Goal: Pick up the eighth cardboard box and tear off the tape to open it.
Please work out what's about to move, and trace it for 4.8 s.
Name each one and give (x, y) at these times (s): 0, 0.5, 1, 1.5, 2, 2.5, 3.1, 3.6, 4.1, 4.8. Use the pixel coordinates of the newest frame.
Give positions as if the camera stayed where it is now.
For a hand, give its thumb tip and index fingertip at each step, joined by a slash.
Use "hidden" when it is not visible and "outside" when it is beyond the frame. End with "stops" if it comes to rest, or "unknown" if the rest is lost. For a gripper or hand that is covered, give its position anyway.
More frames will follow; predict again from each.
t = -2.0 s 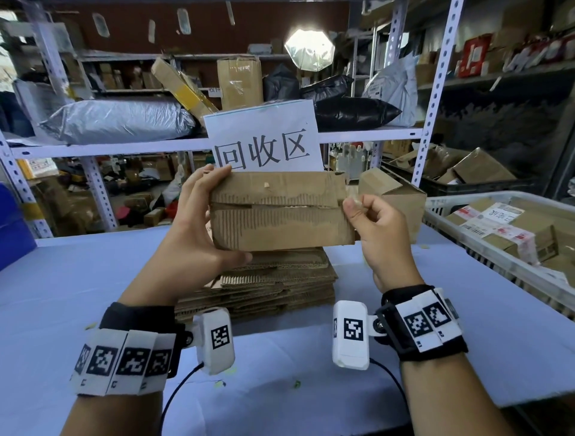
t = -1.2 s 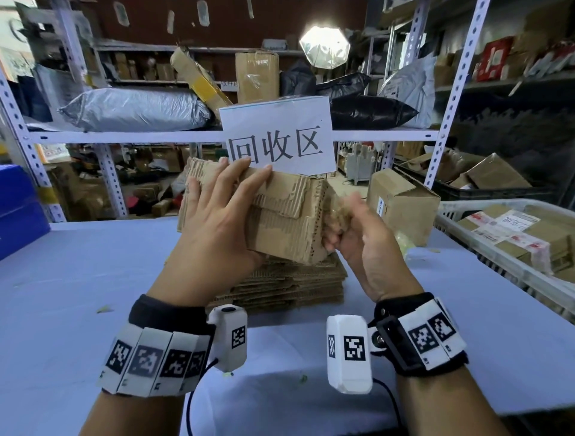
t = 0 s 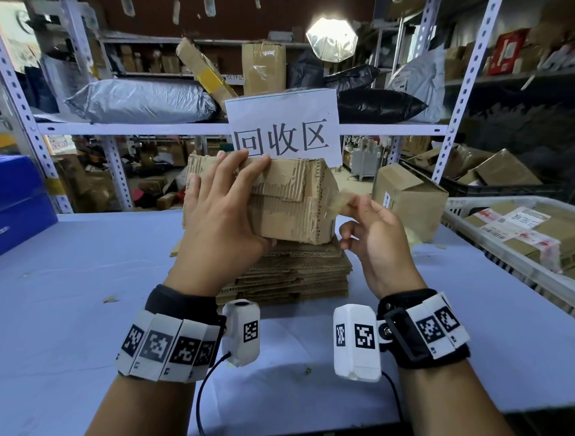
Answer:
small brown cardboard box with torn surface: (262, 200) (267, 196) (274, 191) (277, 190) (282, 196) (279, 192) (280, 192) (299, 177) (302, 169) (302, 160)
scrap of clear packing tape: (342, 203) (342, 204) (346, 191) (351, 191) (356, 207) (379, 199) hidden hidden hidden hidden
left hand: (273, 240)/(263, 157) (278, 238)/(268, 155) (288, 235)/(273, 153) (297, 241)/(275, 156) (299, 247)/(280, 158) (290, 242)/(271, 153) (289, 243)/(271, 154) (305, 214)/(304, 133) (312, 201)/(309, 123) (314, 203)/(308, 128)
right hand: (355, 195)/(339, 201) (342, 205)/(334, 198) (353, 191)/(346, 173) (361, 182)/(351, 191) (361, 197)/(352, 193) (380, 195)/(374, 194) (395, 241)/(405, 241) (401, 231)/(400, 230) (394, 215)/(392, 213) (324, 203)/(352, 124)

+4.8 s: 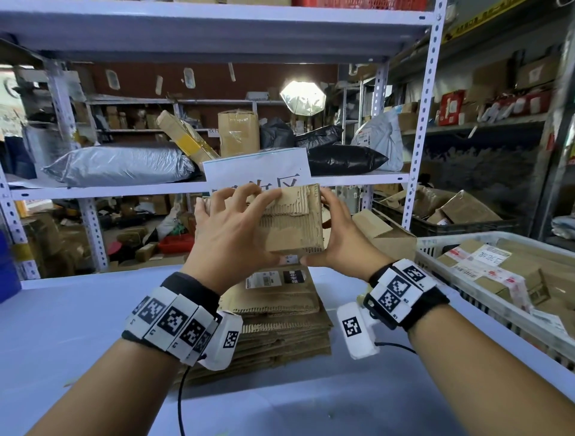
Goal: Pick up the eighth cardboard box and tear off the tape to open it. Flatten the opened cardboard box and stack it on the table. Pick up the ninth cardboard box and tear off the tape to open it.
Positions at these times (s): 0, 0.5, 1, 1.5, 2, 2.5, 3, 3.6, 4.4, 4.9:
small brown cardboard box with torn surface: (274, 221) (266, 217) (270, 221) (271, 220) (253, 231) (271, 228) (264, 224) (242, 263) (239, 310) (239, 310)
left hand: (288, 262)/(277, 193) (239, 212)/(210, 183) (241, 207)/(227, 194) (230, 202)/(231, 209) (215, 194)/(214, 195) (236, 247)/(229, 192) (250, 239)/(246, 209) (205, 270)/(196, 253) (325, 226)/(318, 226) (389, 238)/(379, 235)
right hand: (298, 260)/(318, 185) (305, 253)/(324, 178) (328, 209)/(337, 183) (324, 245)/(329, 184) (290, 259)/(324, 179) (292, 233)/(341, 178) (338, 212)/(316, 206) (311, 256)/(303, 265) (371, 219)/(370, 220) (394, 236)/(393, 238)

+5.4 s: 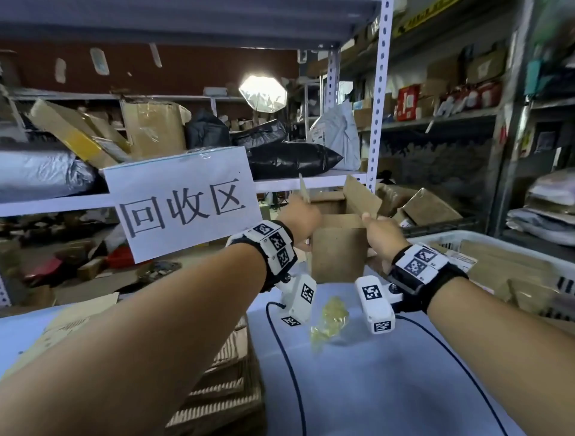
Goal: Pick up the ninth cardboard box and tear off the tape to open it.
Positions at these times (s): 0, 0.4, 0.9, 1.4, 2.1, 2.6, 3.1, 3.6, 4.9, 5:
brown cardboard box with open flaps and taped bottom: (338, 234) (215, 161) hidden hidden hidden hidden hidden hidden hidden hidden
left hand: (321, 216)/(316, 221) (211, 118)/(196, 123) (11, 365)/(10, 309) (89, 338)/(65, 288) (45, 351)/(41, 254) (3, 319)/(25, 287) outside outside/(54, 289) (87, 336)/(77, 304) (77, 335)/(80, 296)
right hand: (362, 212)/(358, 227) (318, 164)/(305, 170) (204, 275)/(200, 258) (201, 264)/(240, 216) (242, 294)/(263, 219) (251, 273)/(250, 261) (299, 258)/(254, 249) (329, 258)/(263, 282) (254, 287)/(246, 295) (252, 285)/(249, 281)

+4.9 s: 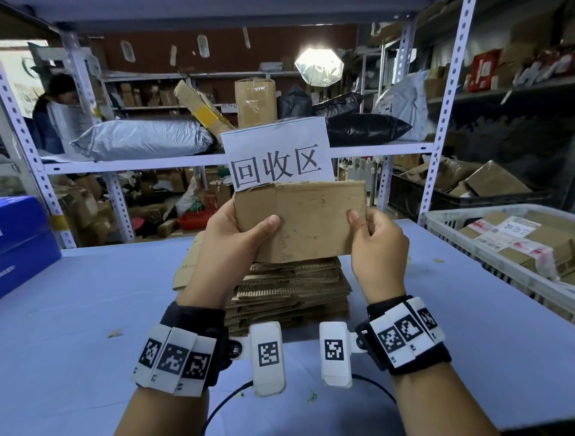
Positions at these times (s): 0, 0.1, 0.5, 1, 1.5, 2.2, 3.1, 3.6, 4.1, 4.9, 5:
brown cardboard box with open flaps and taped bottom: (301, 221) (298, 220) (305, 214) (302, 210) (306, 214) (308, 212) (303, 216) (292, 217) (295, 217) (289, 211) (288, 212)
left hand: (276, 216)/(269, 199) (273, 214)/(265, 198) (278, 213)/(270, 197) (276, 205)/(267, 191) (284, 207)/(274, 192) (285, 206)/(274, 190) (276, 208)/(266, 193) (259, 208)/(249, 195) (258, 207)/(248, 159) (307, 258)/(286, 168) (310, 257)/(285, 170)
right hand: (358, 207)/(350, 214) (358, 204)/(351, 206) (346, 206)/(360, 199) (341, 203)/(348, 200) (370, 197)/(362, 209) (352, 202)/(356, 205) (353, 206)/(353, 213) (388, 204)/(364, 215) (366, 203)/(353, 194) (329, 216)/(324, 209) (333, 214)/(327, 208)

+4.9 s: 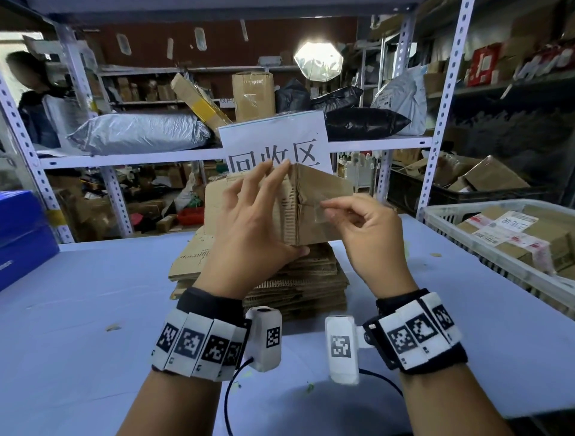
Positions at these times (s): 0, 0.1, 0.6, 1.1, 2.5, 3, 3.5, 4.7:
left hand: (304, 252)/(283, 162) (307, 251)/(282, 163) (309, 255)/(285, 171) (314, 260)/(290, 175) (316, 257)/(285, 168) (314, 260)/(287, 171) (313, 257)/(283, 166) (314, 257)/(279, 169)
right hand: (326, 210)/(321, 202) (330, 208)/(324, 202) (321, 213)/(322, 214) (333, 208)/(332, 213) (336, 204)/(326, 205) (332, 210)/(329, 212) stops

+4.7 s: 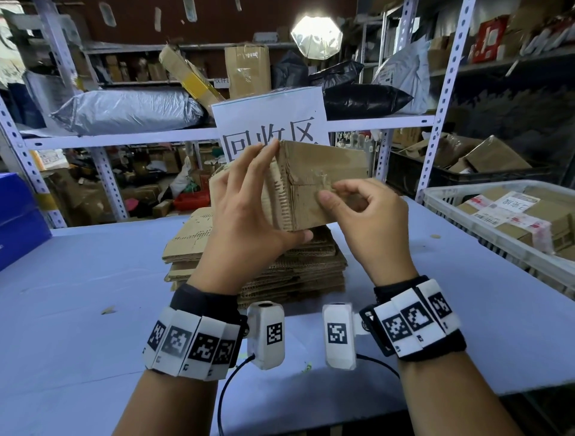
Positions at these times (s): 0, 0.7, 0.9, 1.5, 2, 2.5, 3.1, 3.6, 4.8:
brown cardboard box with open flaps and taped bottom: (289, 186) (291, 191) (294, 193) (296, 193) (299, 192) (299, 192) (294, 193) (293, 193) (297, 196)
left hand: (312, 237)/(274, 144) (315, 242)/(281, 148) (316, 242)/(286, 151) (318, 244)/(289, 149) (319, 243)/(293, 149) (321, 244)/(294, 152) (313, 245)/(282, 151) (312, 243)/(280, 150) (313, 248)/(289, 153)
right hand: (325, 187)/(330, 186) (328, 182)/(333, 196) (329, 191)/(338, 201) (348, 187)/(356, 194) (337, 192)/(350, 204) (348, 193)/(349, 201) (349, 192)/(351, 189) (340, 208)/(343, 196) (354, 191)/(371, 187)

